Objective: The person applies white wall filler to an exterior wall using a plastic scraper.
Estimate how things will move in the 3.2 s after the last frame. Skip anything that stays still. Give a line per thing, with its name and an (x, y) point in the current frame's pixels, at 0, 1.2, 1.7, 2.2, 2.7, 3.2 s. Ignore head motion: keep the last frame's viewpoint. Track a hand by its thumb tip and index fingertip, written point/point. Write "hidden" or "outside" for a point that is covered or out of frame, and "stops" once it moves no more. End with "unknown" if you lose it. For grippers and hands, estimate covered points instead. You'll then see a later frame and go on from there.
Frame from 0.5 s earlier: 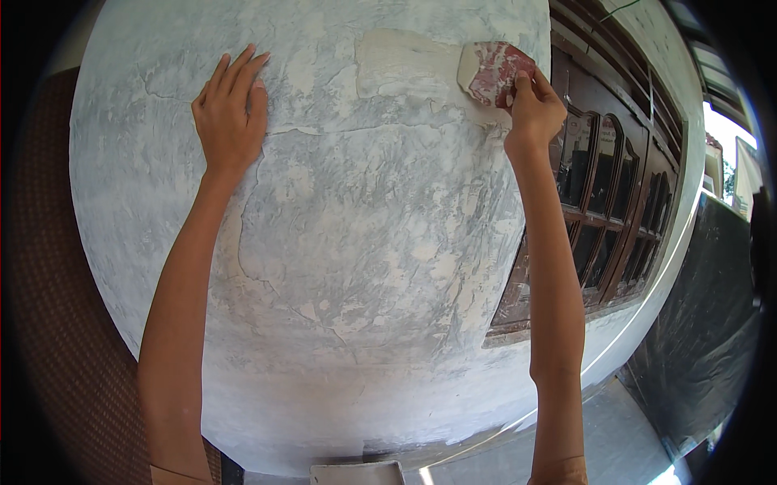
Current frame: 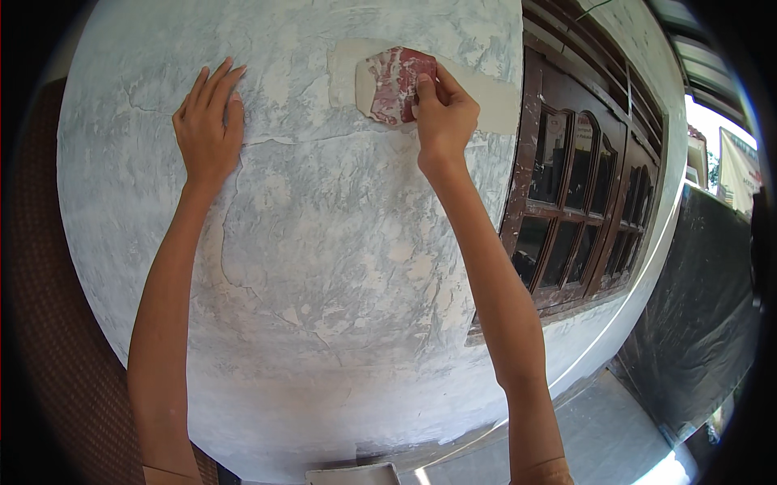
red plastic scraper: (397, 85) (374, 71) (523, 106) (476, 87) (366, 76) (542, 124)
right hand: (427, 80)/(434, 69) (415, 63)/(419, 55) (536, 108)/(538, 98) (500, 86)/(503, 79) (399, 63)/(405, 52) (557, 127)/(561, 121)

